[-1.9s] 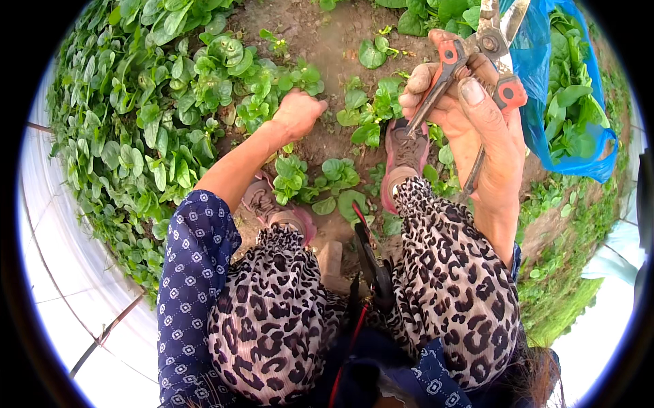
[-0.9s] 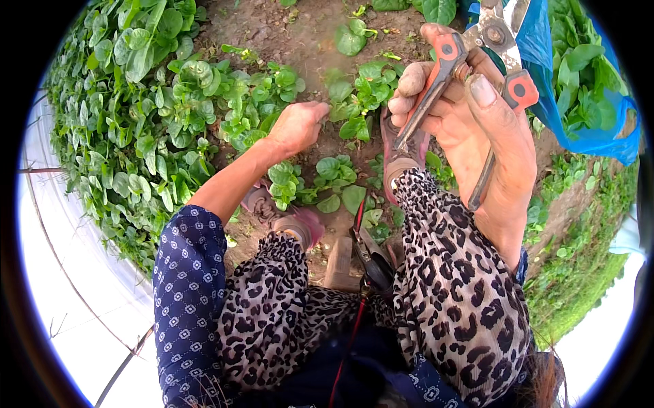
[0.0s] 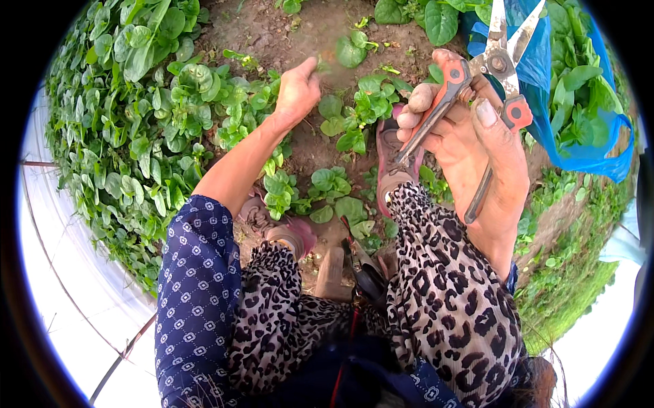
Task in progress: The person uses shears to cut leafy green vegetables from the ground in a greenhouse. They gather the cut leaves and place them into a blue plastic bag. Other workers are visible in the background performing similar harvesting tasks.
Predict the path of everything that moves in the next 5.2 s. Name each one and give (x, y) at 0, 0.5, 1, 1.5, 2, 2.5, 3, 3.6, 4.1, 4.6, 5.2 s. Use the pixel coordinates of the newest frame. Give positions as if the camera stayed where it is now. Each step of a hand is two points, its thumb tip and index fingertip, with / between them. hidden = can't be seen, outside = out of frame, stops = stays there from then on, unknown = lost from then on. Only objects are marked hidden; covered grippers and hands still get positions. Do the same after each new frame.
metal shears with orange-grey handles: (490, 84) (493, 85) (492, 87) (506, 87) (504, 93) (463, 78) (288, 95) (283, 67) (282, 71) (290, 70) (315, 73)
small green weed sprig: hidden hidden hidden hidden hidden hidden hidden hidden (189, 127) (193, 125) (156, 174)
left hand: (318, 80)/(323, 73) (332, 109)/(335, 103) (318, 98)/(328, 84) (320, 94)/(325, 86) (329, 100)/(329, 99) (271, 104)/(278, 89) (295, 185)/(296, 172) (315, 196)/(317, 184) (233, 126)/(229, 130) (212, 116)/(220, 111) (180, 165)/(191, 167)
right hand: (494, 94)/(435, 60) (501, 93)/(440, 63) (487, 100)/(444, 65) (506, 97)/(464, 67) (508, 107)/(460, 72) (468, 86)/(419, 65) (279, 74)/(281, 107) (270, 58)/(274, 82) (271, 69)/(278, 87) (274, 73)/(287, 86) (300, 76)/(305, 88)

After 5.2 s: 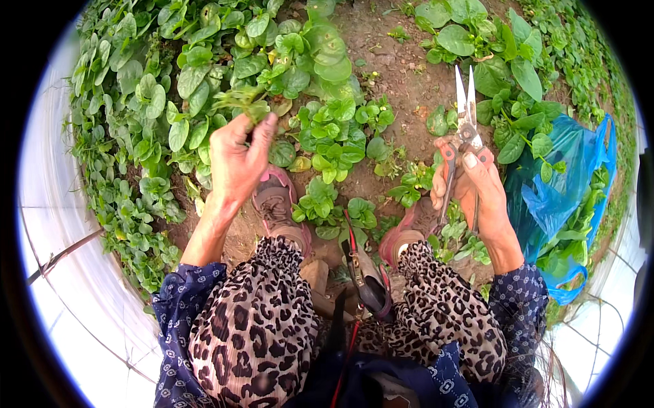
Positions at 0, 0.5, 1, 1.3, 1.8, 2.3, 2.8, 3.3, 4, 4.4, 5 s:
metal shears with orange-grey handles: (465, 148) (440, 171) (354, 187) (282, 203) (266, 194) (275, 191) (258, 182) (244, 189) (230, 201) stops
single round green leaf: hidden hidden hidden (226, 167) (227, 172) (193, 184) (188, 175) stops
bunch of green spinach leaves: hidden hidden hidden hidden hidden (242, 184) (236, 182) (208, 171) (184, 172) (185, 169) (189, 167)
left hand: (271, 114)/(276, 124) (311, 168)/(304, 160) (240, 188)/(234, 185) (213, 169)/(206, 167) (213, 174)/(209, 171) (223, 185)/(215, 179) (229, 174)/(229, 172) (199, 148)/(198, 148) (187, 180)/(184, 172) (195, 176)/(192, 172) (205, 173)/(198, 170)
right hand: (469, 149)/(437, 143) (441, 179)/(414, 166) (347, 199)/(346, 195) (267, 198)/(285, 208) (245, 179)/(262, 192) (263, 187)/(277, 193) (251, 182)/(270, 189) (231, 170)/(243, 186) (223, 188)/(234, 207) (215, 192)/(228, 206) (218, 185)/(230, 202)

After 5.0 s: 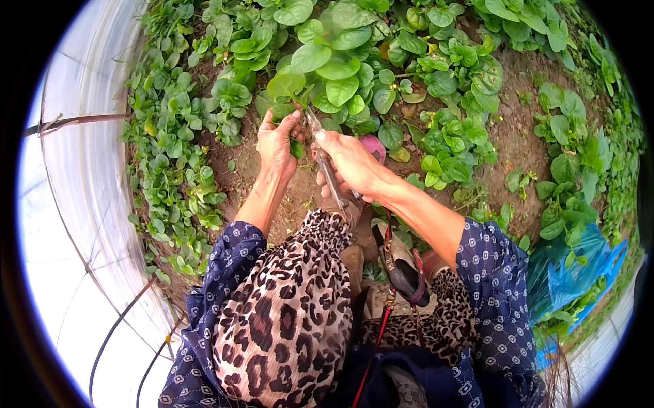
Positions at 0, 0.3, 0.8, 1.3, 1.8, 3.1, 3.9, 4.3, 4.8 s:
metal shears with orange-grey handles: (322, 153) (324, 159) (338, 151) (427, 106) (383, 109) (364, 112) (364, 105) (350, 95) (392, 103)
bunch of green spinach leaves: (286, 96) (282, 105) (235, 91) (377, 94) (301, 56) (322, 61) (301, 57) (299, 60) (232, 75)
left hand: (298, 111)/(289, 104) (301, 111)/(292, 106) (243, 96)/(248, 92) (359, 101)/(352, 90) (308, 70)/(313, 66) (323, 81)/(324, 71) (305, 72)/(310, 56) (305, 76)/(307, 65) (225, 85)/(233, 82)
right hand: (321, 132)/(317, 154) (319, 143)/(318, 160) (336, 144)/(337, 165) (438, 91)/(415, 112) (382, 91)/(378, 121) (364, 84)/(357, 114) (364, 76)/(360, 110) (351, 66)/(343, 96) (391, 83)/(381, 114)

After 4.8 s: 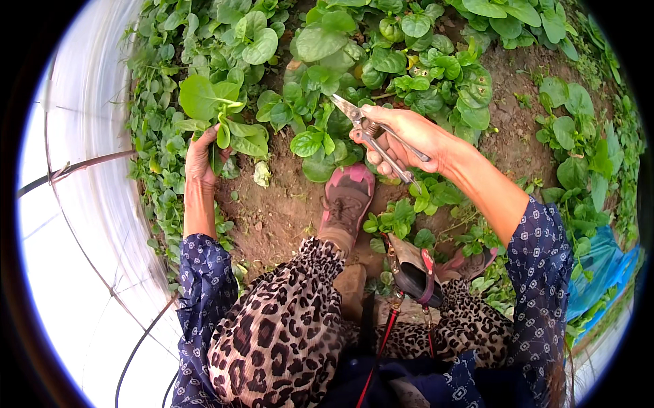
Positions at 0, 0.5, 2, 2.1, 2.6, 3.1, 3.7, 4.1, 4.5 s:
metal shears with orange-grey handles: (370, 129) (453, 237) hidden (559, 331) (479, 244) (300, 88) (269, 65) (270, 61) (279, 55)
bunch of green spinach leaves: (218, 114) (353, 56) hidden hidden hidden hidden hidden hidden hidden
bunch of green spinach leaves: hidden hidden hidden hidden hidden (269, 23) (242, 26) (239, 24) (178, 34)
left hand: (213, 125)/(222, 118) (343, 77)/(346, 57) (154, 166)/(129, 125) (145, 168)/(127, 139) (216, 161)/(215, 132) (263, 56)/(271, 38) (247, 46)/(249, 25) (246, 45)/(249, 23) (190, 27)/(188, 40)
right hand: (367, 107)/(361, 141) (463, 224)/(441, 242) unknown

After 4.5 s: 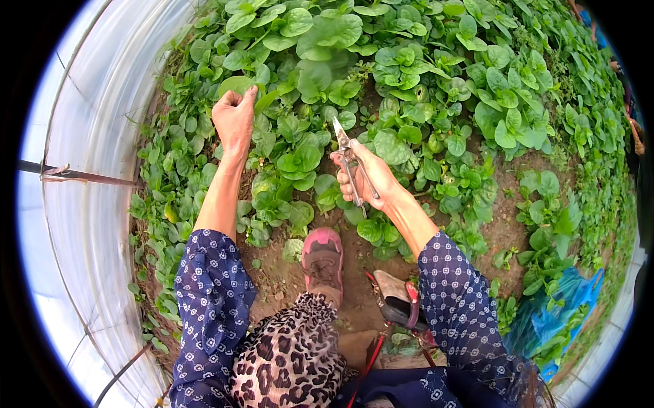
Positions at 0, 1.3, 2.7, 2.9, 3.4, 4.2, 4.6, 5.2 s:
metal shears with orange-grey handles: (348, 160) (316, 120) (337, 85) (341, 86) (447, 196) (510, 376) (505, 376) (491, 350)
bunch of green spinach leaves: (241, 92) (303, 79) (329, 34) (329, 34) (383, 91) (561, 325) (538, 341) (565, 346)
left hand: (256, 89)/(249, 103) (293, 76)/(296, 74) (312, 70)/(328, 48) (313, 69)/(325, 45) (357, 132)/(381, 98) (539, 336)/(561, 334) (532, 345)/(552, 340) (568, 355)/(578, 343)
right hand: (353, 141)/(335, 161) (328, 101)/(308, 116) (338, 62)/(328, 82) (342, 64)/(333, 84) (471, 183)/(419, 192) (517, 370)/(515, 374) (510, 368)/(511, 377) (493, 352)/(489, 346)

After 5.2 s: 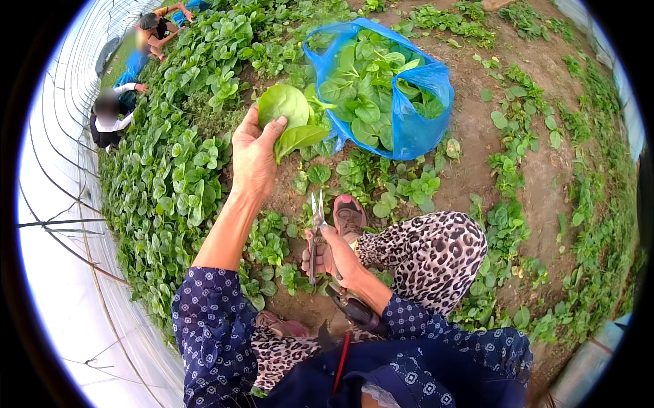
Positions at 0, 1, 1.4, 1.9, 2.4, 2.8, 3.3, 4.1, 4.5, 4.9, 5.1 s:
metal shears with orange-grey handles: (320, 231) (306, 245) (268, 271) (90, 261) (143, 284) (165, 302) (178, 289) (150, 285) (150, 279) (144, 276) (142, 283)
left hand: (281, 120)/(275, 103) (281, 189)/(286, 176) (182, 363)/(175, 358) (274, 389)/(272, 387) outside (276, 392)/(278, 388) (211, 307)/(212, 306) (215, 304)/(216, 303) (216, 309)/(217, 310) (184, 284)/(186, 283) (209, 282)/(208, 279)
right hand: (325, 227)/(307, 237) (310, 239)/(295, 249) (259, 261)/(257, 270) (78, 265)/(85, 262) (134, 285)/(145, 291) (158, 302)/(167, 308) (173, 289)/(183, 292) (148, 279)/(151, 292) (148, 271)/(149, 285) (139, 269)/(144, 277) (135, 279)/(144, 280)

